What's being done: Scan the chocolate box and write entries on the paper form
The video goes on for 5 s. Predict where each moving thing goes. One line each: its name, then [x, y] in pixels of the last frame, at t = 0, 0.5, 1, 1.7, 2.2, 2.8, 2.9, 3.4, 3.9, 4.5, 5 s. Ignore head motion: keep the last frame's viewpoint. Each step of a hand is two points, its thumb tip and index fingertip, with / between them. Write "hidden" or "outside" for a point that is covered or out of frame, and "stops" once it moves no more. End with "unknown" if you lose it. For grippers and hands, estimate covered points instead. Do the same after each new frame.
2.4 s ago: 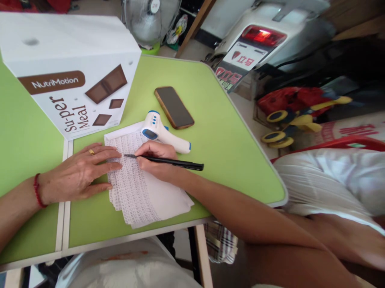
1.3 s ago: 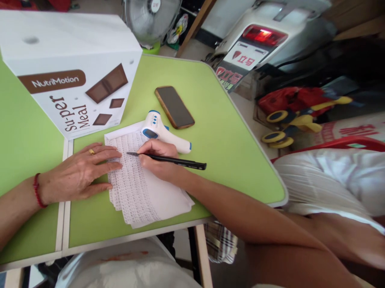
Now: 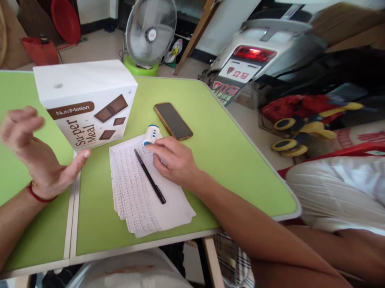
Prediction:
white NutriMotion chocolate box: [89, 105] [87, 105] [105, 116] [110, 120] [111, 120] [111, 120] [111, 120] [111, 120] [110, 120] [111, 120] [101, 110]
white and blue handheld thermometer scanner: [155, 138] [157, 141] [145, 166] [142, 170] [142, 171] [142, 171] [142, 171] [142, 172] [142, 171] [141, 171] [151, 157]
left hand: [96, 163]/[99, 155] [93, 142]/[84, 128] [107, 154]/[95, 138] [108, 155]/[97, 140] [108, 156]/[98, 141] [108, 155]/[97, 141] [108, 156]/[96, 141] [109, 156]/[97, 141] [109, 156]/[97, 140] [109, 157]/[98, 140] [105, 152]/[93, 133]
right hand: [156, 154]/[144, 150] [161, 151]/[160, 142] [137, 196]/[138, 181] [130, 195]/[134, 186] [131, 196]/[135, 187] [130, 197]/[135, 189] [130, 198]/[135, 189] [129, 200]/[135, 189] [129, 200]/[135, 187] [129, 198]/[133, 186] [142, 181]/[146, 166]

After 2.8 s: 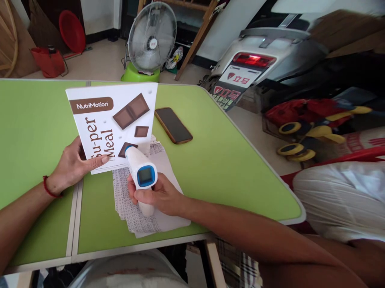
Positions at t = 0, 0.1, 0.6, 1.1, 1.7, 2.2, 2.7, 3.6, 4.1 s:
white NutriMotion chocolate box: [113, 125] [114, 125] [114, 125] [113, 124] [113, 124] [104, 116] [96, 110] [90, 106] [90, 106]
white and blue handheld thermometer scanner: [141, 172] [142, 172] [142, 174] [141, 172] [141, 172] [150, 159] [158, 144] [162, 148] [162, 148]
black pen: [151, 180] [151, 180] [151, 180] [151, 180] [151, 180] [151, 180] [151, 180] [154, 178] [157, 167]
left hand: [110, 157]/[100, 144] [110, 158]/[99, 144] [111, 158]/[100, 144] [111, 158]/[101, 143] [111, 159]/[101, 143] [107, 154]/[96, 137] [99, 145]/[84, 129] [93, 153]/[68, 120] [117, 182]/[127, 172]
right hand: [131, 198]/[136, 190] [131, 198]/[135, 189] [129, 200]/[136, 190] [129, 200]/[136, 188] [130, 198]/[134, 187] [141, 182]/[146, 168] [157, 154]/[159, 146] [144, 170]/[141, 160] [145, 168]/[147, 145]

